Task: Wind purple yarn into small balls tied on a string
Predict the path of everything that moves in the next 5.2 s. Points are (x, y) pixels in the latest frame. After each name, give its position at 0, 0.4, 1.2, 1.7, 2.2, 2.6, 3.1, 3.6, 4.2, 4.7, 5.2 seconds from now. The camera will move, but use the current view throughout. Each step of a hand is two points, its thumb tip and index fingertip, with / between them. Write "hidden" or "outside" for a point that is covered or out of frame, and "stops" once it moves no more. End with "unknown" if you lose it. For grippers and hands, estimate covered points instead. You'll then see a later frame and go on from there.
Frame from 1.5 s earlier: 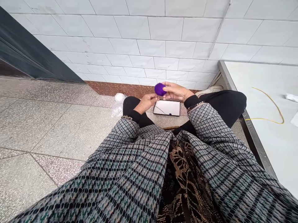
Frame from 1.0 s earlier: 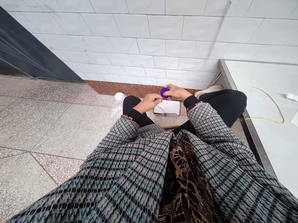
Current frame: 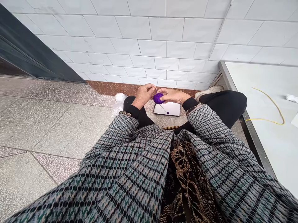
purple yarn ball: (158, 98) (164, 89) (165, 90) (162, 81) (162, 96) (159, 97) (165, 90) (160, 88) (160, 95) (165, 97) (164, 88)
loose purple yarn strand: (161, 106) (160, 107) (159, 108) (159, 107) (159, 105) (158, 106) (158, 108) (156, 108) (157, 107) (156, 107) (165, 101)
left hand: (154, 89)/(156, 91) (163, 100)/(163, 102) (162, 101)/(162, 103) (159, 97)/(160, 99) (157, 93)/(158, 95) (155, 91)/(157, 93) (162, 99)/(162, 102) (159, 95)/(160, 97) (155, 93)/(156, 95) (160, 97)/(160, 100) (166, 104)/(165, 107)
right hand: (159, 100)/(157, 94) (162, 92)/(165, 87) (163, 93)/(166, 88) (161, 86)/(164, 80) (162, 99)/(162, 93) (160, 100)/(158, 94) (162, 93)/(165, 87) (160, 91)/(161, 85) (161, 97)/(159, 91) (163, 98)/(163, 94) (163, 90)/(164, 85)

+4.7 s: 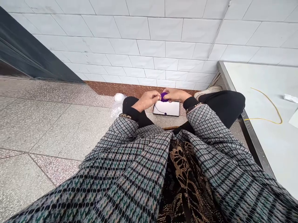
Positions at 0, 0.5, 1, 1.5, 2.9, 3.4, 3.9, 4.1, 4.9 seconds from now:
purple yarn ball: (164, 97) (163, 88) (160, 97) (163, 83) (163, 90) (161, 77) (159, 92) (160, 87) (159, 90)
loose purple yarn strand: (156, 107) (164, 101) (156, 107) (163, 101) (159, 104) (157, 101) (152, 104) (153, 104) (156, 103)
left hand: (160, 98)/(159, 100) (165, 104)/(164, 107) (157, 96)/(157, 99) (164, 101)/(163, 104) (160, 88)/(159, 93) (159, 88)/(159, 91) (156, 84)/(157, 88) (155, 84)/(157, 88) (154, 84)/(155, 87)
right hand: (163, 99)/(162, 94) (162, 90)/(164, 85) (161, 99)/(159, 93) (162, 83)/(164, 81) (161, 92)/(160, 87) (162, 77)/(162, 72) (162, 93)/(159, 87) (161, 89)/(159, 82) (162, 94)/(159, 86)

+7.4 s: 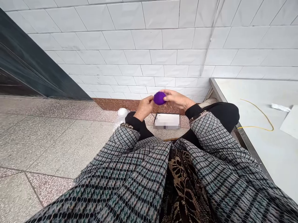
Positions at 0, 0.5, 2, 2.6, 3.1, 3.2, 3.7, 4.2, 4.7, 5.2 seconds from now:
purple yarn ball: (160, 98) (161, 108) (164, 99) (163, 91) (164, 105) (162, 109) (163, 91) (164, 97) (160, 102) (162, 94)
left hand: (156, 100)/(157, 103) (157, 100)/(157, 103) (162, 107)/(162, 111) (162, 107)/(162, 111) (159, 104)/(159, 107) (157, 102)/(157, 105) (160, 110)/(159, 114) (162, 109)/(161, 113) (155, 98)/(155, 101) (159, 103)/(159, 106)
right hand: (162, 100)/(159, 94) (163, 110)/(160, 105) (163, 103)/(164, 97) (164, 89)/(165, 88) (164, 107)/(163, 102) (164, 109)/(161, 104) (166, 91)/(164, 87) (163, 101)/(164, 93) (160, 107)/(157, 101) (162, 98)/(160, 92)

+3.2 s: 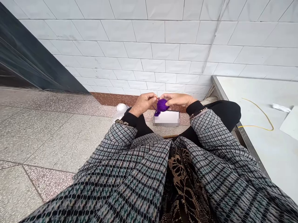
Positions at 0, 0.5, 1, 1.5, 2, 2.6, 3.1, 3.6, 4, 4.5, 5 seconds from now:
purple yarn ball: (162, 105) (164, 87) (165, 94) (160, 99) (163, 90) (163, 90) (161, 101) (165, 97) (167, 85) (162, 106) (171, 78)
loose purple yarn strand: (155, 109) (158, 110) (156, 114) (155, 112) (154, 113) (155, 114) (154, 116) (155, 115) (155, 115) (154, 112) (157, 105)
left hand: (157, 99)/(157, 102) (161, 107)/(159, 111) (162, 106)/(161, 110) (155, 94)/(155, 97) (160, 100)/(159, 103) (157, 96)/(157, 99) (155, 95)/(155, 97) (161, 101)/(160, 104) (162, 104)/(160, 107) (157, 98)/(156, 101) (159, 105)/(157, 108)
right hand: (165, 106)/(161, 100) (167, 88)/(165, 84) (164, 97)/(164, 90) (161, 103)/(157, 97) (163, 94)/(161, 88) (164, 93)/(162, 86) (163, 104)/(160, 98) (162, 101)/(163, 95) (167, 86)/(165, 83) (165, 107)/(161, 100) (171, 77)/(171, 76)

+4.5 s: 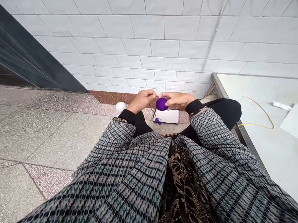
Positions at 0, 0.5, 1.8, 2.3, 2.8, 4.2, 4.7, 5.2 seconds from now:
purple yarn ball: (162, 104) (171, 76) (167, 85) (167, 82) (176, 71) (184, 64) (169, 100) (167, 115)
loose purple yarn strand: (153, 111) (156, 103) (153, 105) (170, 105) (158, 101) (140, 103) (135, 125) (142, 121)
left hand: (157, 97)/(156, 100) (158, 103)/(157, 106) (155, 111)/(155, 110) (149, 103)/(150, 107) (161, 100)/(162, 104) (108, 142)/(103, 143) (111, 135)/(109, 140) (140, 116)/(140, 120)
right hand: (164, 106)/(160, 98) (171, 74)/(170, 73) (167, 81)/(161, 81) (166, 79)/(166, 80) (177, 67)/(175, 70) (192, 56)/(186, 63) (170, 97)/(169, 100) (168, 108)/(169, 107)

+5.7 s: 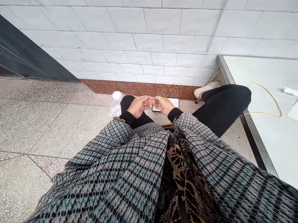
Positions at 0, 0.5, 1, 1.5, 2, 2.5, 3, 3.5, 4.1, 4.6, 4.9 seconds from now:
loose purple yarn strand: (153, 102) (154, 105) (153, 103) (154, 94) (162, 100) (159, 104) (163, 98) (159, 102) (159, 104) (160, 107) (164, 97)
left hand: (149, 96)/(152, 99) (156, 103)/(157, 106) (149, 92)/(154, 96) (150, 92)/(152, 97) (163, 106)/(162, 111) (155, 99)/(153, 104) (162, 107)/(161, 111) (153, 99)/(153, 104) (154, 101)/(155, 105) (154, 101)/(154, 105) (164, 111)/(162, 115)
right hand: (154, 97)/(152, 98) (150, 102)/(151, 103) (148, 98)/(149, 101) (156, 92)/(157, 95) (159, 92)/(159, 94) (156, 102)/(157, 107) (162, 91)/(160, 95) (156, 97)/(156, 100) (154, 100)/(155, 103) (156, 103)/(157, 107) (162, 90)/(161, 94)

